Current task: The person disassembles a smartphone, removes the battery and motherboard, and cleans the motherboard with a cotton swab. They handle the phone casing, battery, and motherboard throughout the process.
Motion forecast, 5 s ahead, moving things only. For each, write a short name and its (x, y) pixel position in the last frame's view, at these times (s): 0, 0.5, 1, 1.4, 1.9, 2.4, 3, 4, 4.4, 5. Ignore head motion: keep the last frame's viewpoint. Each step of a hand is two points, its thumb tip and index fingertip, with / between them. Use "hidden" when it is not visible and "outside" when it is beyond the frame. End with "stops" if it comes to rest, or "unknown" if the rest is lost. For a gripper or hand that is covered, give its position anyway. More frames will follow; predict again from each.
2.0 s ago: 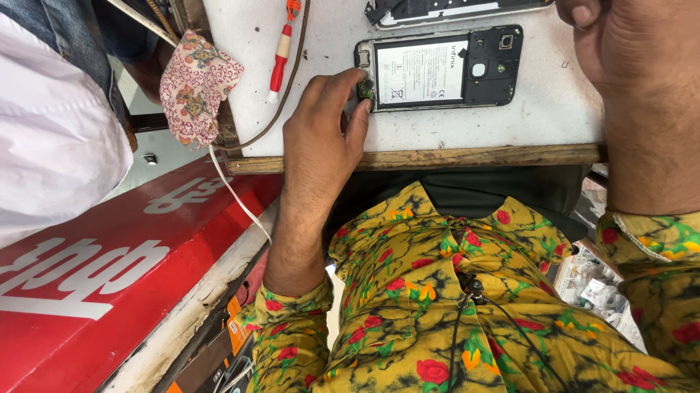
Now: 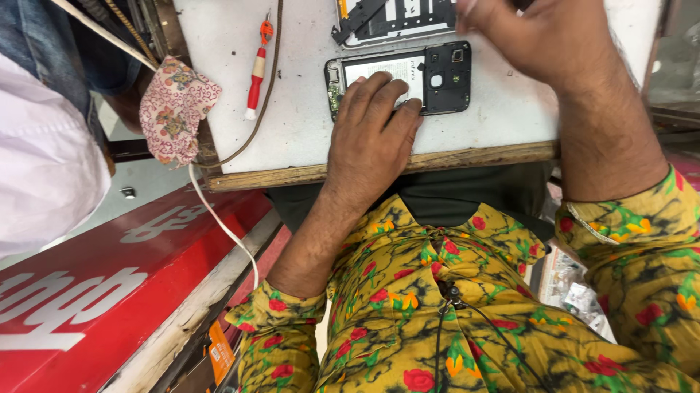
opened smartphone body with green motherboard: (399, 82) (398, 82) (403, 81) (402, 82) (403, 81) (401, 79) (401, 78) (408, 89) (396, 56) (414, 27)
black plastic motherboard cover: (447, 77) (445, 71) (445, 67) (445, 73) (472, 68) (497, 4) outside outside stops
left hand: (419, 120)/(416, 100) (415, 120)/(413, 103) (420, 120)/(416, 105) (421, 121)/(416, 106) (422, 118)/(417, 103) (419, 117)/(414, 102) (416, 121)/(412, 104) (385, 143)/(379, 69) (395, 112)/(348, 64) (433, 42)/(438, 14)
right hand: (473, 9)/(471, 15) (463, 120)/(437, 83) (448, 123)/(435, 84) (452, 126)/(445, 86) (471, 107)/(487, 74) (522, 32)/outside outside outside outside outside

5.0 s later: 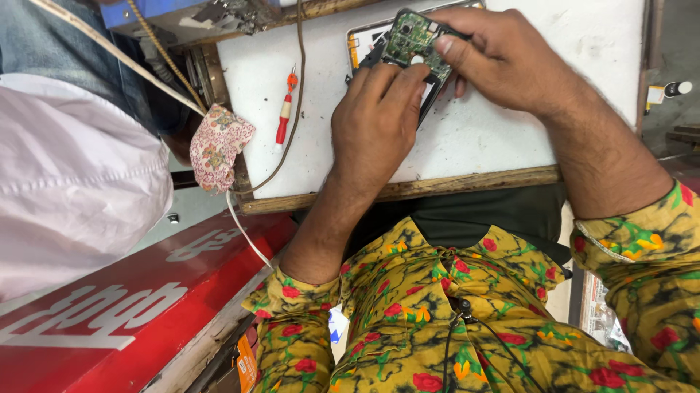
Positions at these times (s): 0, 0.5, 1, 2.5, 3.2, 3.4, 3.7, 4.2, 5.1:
opened smartphone body with green motherboard: (405, 79) (406, 77) (406, 74) (391, 96) (392, 97) (391, 99) (391, 89) (391, 98) (389, 97)
phone battery with white label: (420, 102) (420, 102) (420, 102) (393, 117) (394, 117) (393, 118) (390, 107) (387, 119) (387, 125)
left hand: (421, 89)/(422, 68) (418, 83)/(416, 61) (417, 77)/(412, 63) (372, 100)/(377, 75) (367, 107)/(373, 78) (366, 111)/(371, 82) (372, 134)/(383, 117) (362, 111)/(367, 80) (377, 91)/(366, 90)
right hand: (439, 44)/(417, 25) (430, 46)/(411, 25) (430, 42)/(411, 22) (424, 61)/(416, 39) (414, 68)/(408, 47) (412, 71)/(408, 47) (415, 60)/(412, 41) (419, 70)/(413, 50) (412, 77)/(411, 54)

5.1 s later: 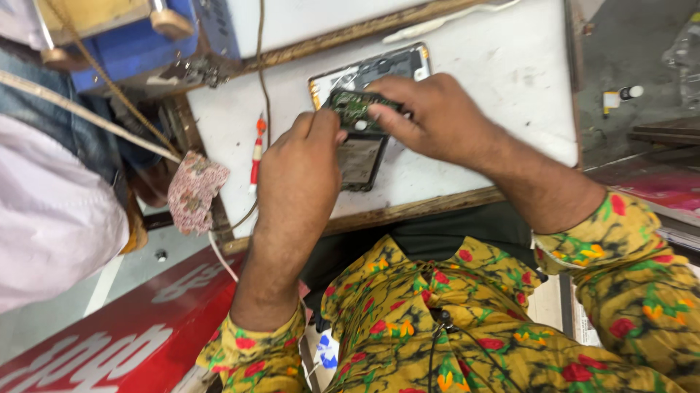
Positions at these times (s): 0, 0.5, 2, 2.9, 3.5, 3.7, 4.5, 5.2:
opened smartphone body with green motherboard: (355, 133) (364, 126) (356, 122) (361, 150) (363, 122) (373, 114) (367, 123) (372, 126)
phone battery with white label: (355, 159) (363, 162) (283, 163) (283, 104) (330, 66) (333, 72) (292, 97) (292, 97)
left hand: (343, 130)/(333, 130) (353, 148)/(345, 117) (313, 162)/(315, 135) (286, 106)/(281, 93) (338, 114)/(338, 56) (327, 102)/(322, 60) (348, 122)/(333, 95) (368, 111)/(359, 78)
right hand: (374, 114)/(372, 94) (380, 99)/(372, 80) (386, 89)/(381, 69) (388, 89)/(371, 89) (400, 65)/(377, 61) (398, 63)/(383, 53) (398, 61)/(370, 73) (397, 61)/(372, 74)

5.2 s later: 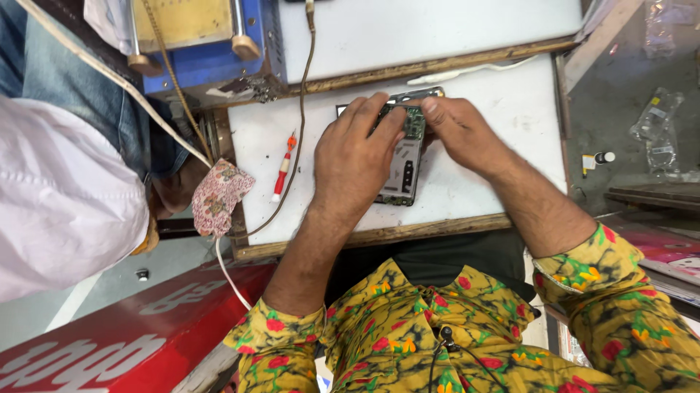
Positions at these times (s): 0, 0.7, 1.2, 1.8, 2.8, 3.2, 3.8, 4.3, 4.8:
opened smartphone body with green motherboard: (401, 153) (400, 158) (399, 160) (396, 154) (396, 158) (397, 157) (397, 159) (408, 147) (390, 141)
small round white fingerprint sensor: (399, 131) (399, 131) (399, 131) (399, 131) (395, 132) (396, 131) (383, 134) hidden hidden
left hand: (401, 139)/(400, 110) (403, 156)/(401, 110) (403, 150)/(399, 116) (381, 144)/(374, 131) (384, 136)/(383, 123) (383, 136)/(384, 120) (381, 134)/(379, 127) (373, 137)/(373, 125) (390, 202)/(351, 150)
right hand: (429, 102)/(402, 112) (423, 107)/(399, 117) (423, 107)/(400, 116) (425, 106)/(400, 112) (425, 106)/(402, 111) (425, 105)/(402, 111) (424, 108)/(400, 115) (454, 84)/(426, 99) (439, 96)/(412, 100)

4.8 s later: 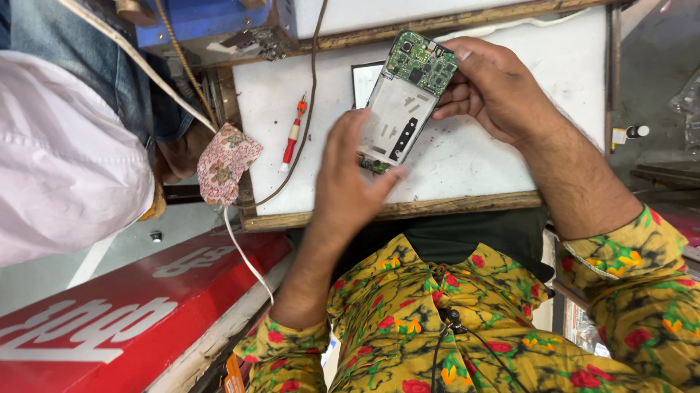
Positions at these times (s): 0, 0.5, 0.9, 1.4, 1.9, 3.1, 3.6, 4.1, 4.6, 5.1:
opened smartphone body with green motherboard: (405, 104) (390, 149) (387, 150) (390, 156) (391, 157) (383, 139) (382, 139) (379, 147) stops
small green charging circuit board: (377, 166) (377, 166) (377, 166) (377, 166) (377, 166) (336, 157) (346, 165) (355, 173) (369, 168) (370, 176)
left hand: (402, 171)/(361, 112) (367, 194)/(361, 130) (355, 182)/(337, 127) (348, 197)/(335, 157) (350, 196)/(343, 160) (338, 178)/(352, 166) (345, 171)/(346, 163) (351, 177)/(343, 150) (363, 173)/(359, 158) (361, 168)/(359, 154)
right hand: (465, 50)/(433, 56) (461, 46)/(444, 32) (429, 117)/(418, 96) (443, 136)/(433, 109) (439, 136)/(429, 112) (383, 188)/(369, 181) (371, 185)/(368, 169) (375, 180)/(375, 170) (375, 182)/(380, 167) (380, 182)/(384, 173)

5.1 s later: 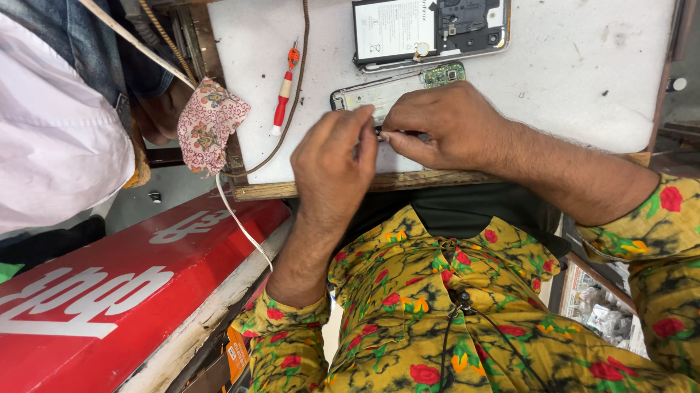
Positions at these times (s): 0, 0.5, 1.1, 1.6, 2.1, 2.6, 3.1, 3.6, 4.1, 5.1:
opened smartphone body with green motherboard: (394, 94) (394, 94) (394, 94) (394, 94) (403, 109) (411, 109) (416, 103) (417, 98) (425, 96) (412, 86)
small green charging circuit board: (378, 133) (460, 31) (472, 39) stops
left hand: (368, 124)/(367, 107) (441, 19)/outside (396, 131)/(399, 114) (367, 149)/(366, 140) (351, 153)/(349, 145) (349, 155)/(344, 150) (349, 152)/(344, 145) (353, 143)/(348, 134) (342, 126)/(335, 102) (363, 157)/(361, 129)
right hand: (391, 141)/(396, 130) (396, 164)/(397, 152) (409, 127)/(406, 113) (464, 45)/(469, 41) (415, 153)/(412, 139) (416, 155)/(390, 148) (415, 157)/(387, 148) (407, 160)/(376, 148) (402, 174)/(377, 144) (401, 163)/(397, 128)

